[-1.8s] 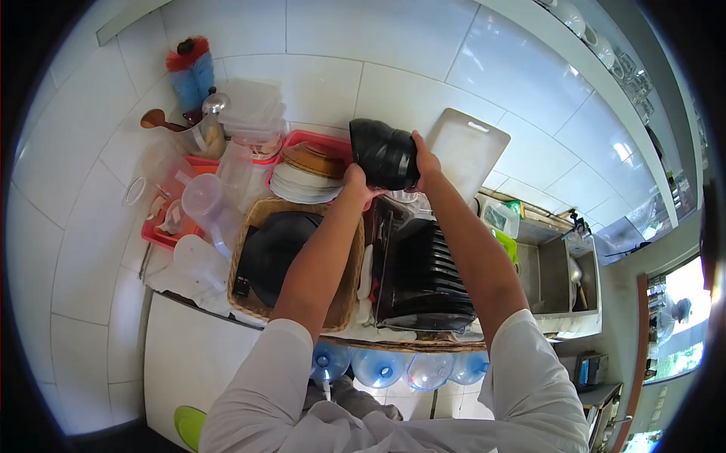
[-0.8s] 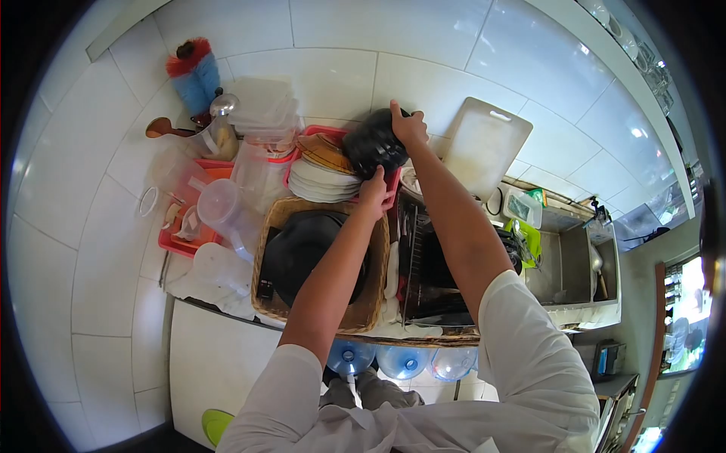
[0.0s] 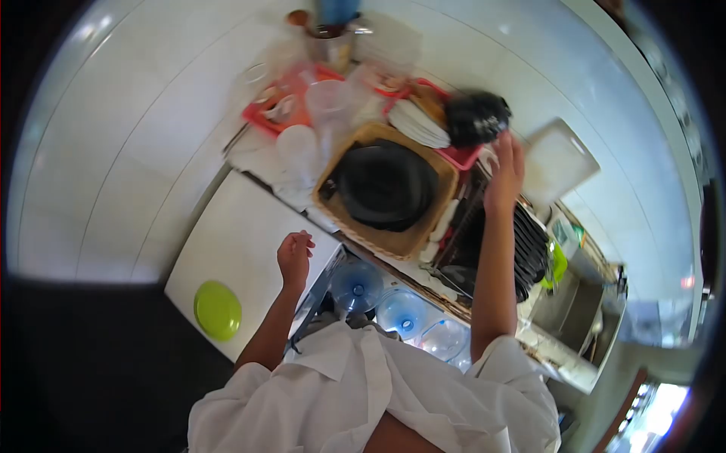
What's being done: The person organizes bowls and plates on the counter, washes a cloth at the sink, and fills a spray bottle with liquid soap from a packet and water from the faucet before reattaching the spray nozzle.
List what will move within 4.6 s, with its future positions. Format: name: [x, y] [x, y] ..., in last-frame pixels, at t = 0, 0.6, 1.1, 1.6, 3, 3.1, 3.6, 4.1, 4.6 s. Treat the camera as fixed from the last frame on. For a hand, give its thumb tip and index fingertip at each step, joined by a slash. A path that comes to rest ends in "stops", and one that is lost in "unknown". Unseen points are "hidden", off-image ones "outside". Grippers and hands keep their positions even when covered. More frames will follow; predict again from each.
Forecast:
green plastic plate: [217, 310] [212, 314] [223, 300] [222, 301] [440, 82] [442, 81] [435, 82] [430, 91] [430, 94]
left hand: [302, 231]/[308, 237] [231, 304]/[197, 309] [206, 302]/[184, 313] [216, 300]/[214, 311] [429, 60]/[419, 63] [433, 63]/[415, 65] [435, 69]/[410, 63] [436, 82]/[397, 67] [436, 181]/[433, 178]
right hand: [507, 138]/[503, 133] [327, 261]/[316, 243] [370, 298]/[364, 278] [374, 299]/[372, 279] [425, 329]/[428, 317] [427, 330]/[431, 318] [434, 320]/[439, 308] [428, 323]/[432, 312] [447, 325]/[445, 324]

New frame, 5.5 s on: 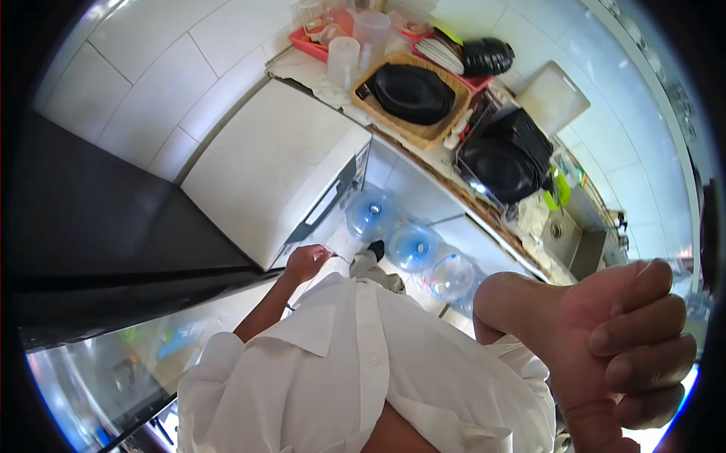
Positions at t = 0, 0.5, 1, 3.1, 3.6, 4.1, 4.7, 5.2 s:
left hand: [330, 255]/[326, 255] [322, 282]/[317, 282] [310, 292]/[310, 291] unknown

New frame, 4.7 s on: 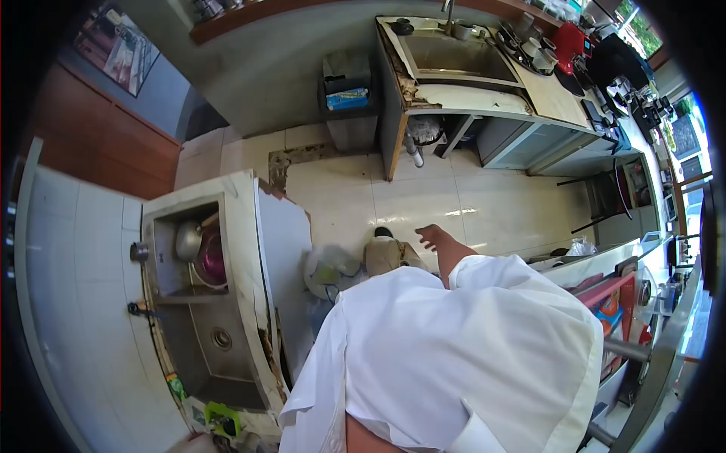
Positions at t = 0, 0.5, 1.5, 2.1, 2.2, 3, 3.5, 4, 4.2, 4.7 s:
left hand: [321, 326]/[321, 336] [320, 242]/[317, 250] [331, 144]/[324, 149] [393, 143]/[385, 146] [412, 148]/[405, 151] [516, 159]/[510, 160] [575, 151]/[570, 152] [607, 166]/[604, 167] [631, 180]/[629, 182] [633, 213]/[630, 214]
right hand: [412, 230]/[417, 233] [445, 185]/[449, 196] [475, 224]/[474, 224] [479, 242]/[478, 242] [494, 244]/[493, 245] [681, 141]/[680, 134] [694, 160]/[695, 154] [678, 216]/[678, 213] [652, 220]/[653, 217] [634, 218]/[628, 221]

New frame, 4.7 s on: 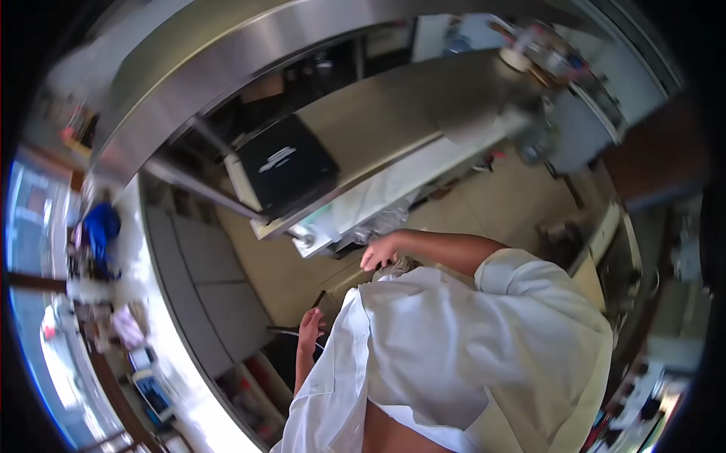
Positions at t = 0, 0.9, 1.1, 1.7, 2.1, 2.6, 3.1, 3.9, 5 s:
dark maroon cloth: hidden hidden hidden hidden [577, 115] [602, 147] [622, 174] [629, 247] [632, 289]
left hand: [317, 311]/[320, 309] [460, 206]/[457, 205] [507, 164]/[504, 164] [541, 99]/[539, 91] [574, 113]/[576, 109] [580, 127]/[577, 127] [600, 153]/[597, 155] [543, 168]/[537, 161] [632, 260]/[627, 263]
right hand: [367, 271]/[366, 267] [533, 243]/[531, 247] [544, 226]/[541, 228] [570, 214]/[569, 218] [590, 144]/[583, 143] [605, 143]/[600, 142] [629, 175]/[625, 172] [636, 252]/[633, 254] [638, 294]/[635, 301]

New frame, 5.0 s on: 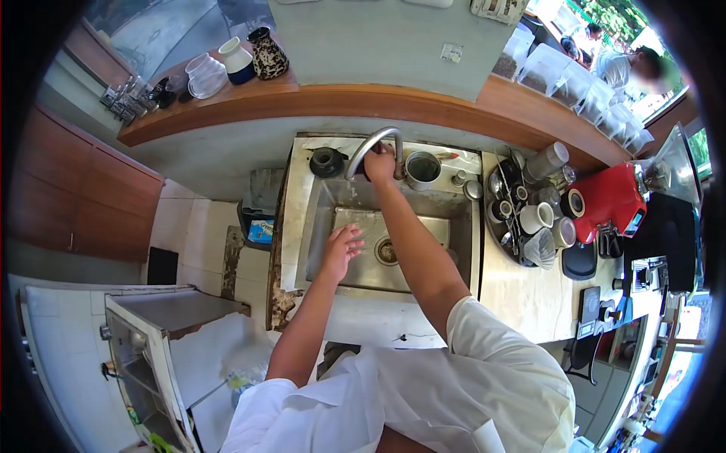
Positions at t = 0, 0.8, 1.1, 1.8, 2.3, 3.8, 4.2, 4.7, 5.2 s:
dark maroon cloth: [370, 165] [350, 180] [348, 190] [338, 208] [350, 200] [357, 214] [349, 205] [350, 211] [351, 203]
left hand: [350, 225]/[354, 225] [297, 257]/[307, 253] [326, 181]/[329, 174] [356, 180]/[347, 184] [347, 160]/[357, 163] [363, 172]/[365, 178] [355, 167]/[354, 190] [344, 167]/[345, 184] [359, 184]/[361, 185]
right hand: [366, 145]/[380, 143] [360, 160]/[349, 165] [368, 171]/[350, 173] [344, 177]/[321, 182] [350, 182]/[337, 177] [346, 221]/[345, 216] [339, 213]/[341, 211] [340, 214]/[352, 201] [341, 219]/[342, 215]

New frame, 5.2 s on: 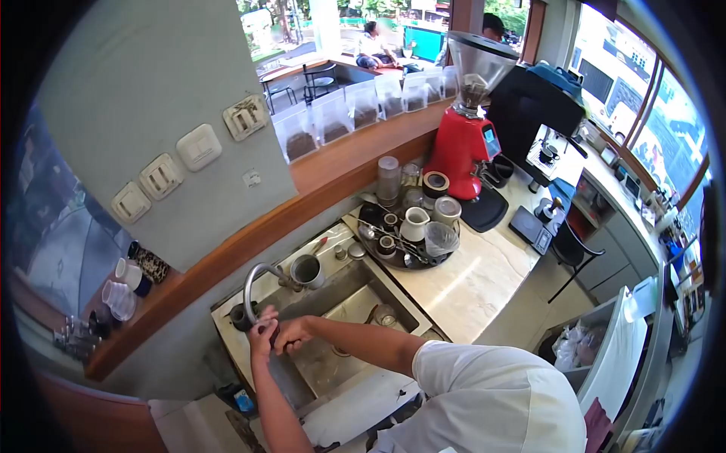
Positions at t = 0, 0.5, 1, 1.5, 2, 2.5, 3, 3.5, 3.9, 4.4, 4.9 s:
dark maroon cloth: [275, 334] [272, 334] [275, 336] [266, 340] [275, 337] [287, 331] [271, 298] [271, 299] [284, 337] [406, 296] [419, 304]
left hand: [269, 317]/[272, 316] [252, 306]/[263, 329] [244, 320]/[261, 320] [242, 323]/[259, 316] [253, 322]/[261, 325] [267, 317]/[275, 319] [277, 359]/[291, 352] outside outside outside outside
right hand: [276, 349]/[275, 347] [272, 349]/[276, 343] [279, 340]/[279, 328] [263, 353]/[263, 350] [277, 346]/[281, 344] [293, 343]/[293, 323] [267, 298]/[267, 281] [271, 292]/[271, 285] [293, 342]/[292, 327] [399, 300]/[414, 288] [439, 312]/[465, 289]

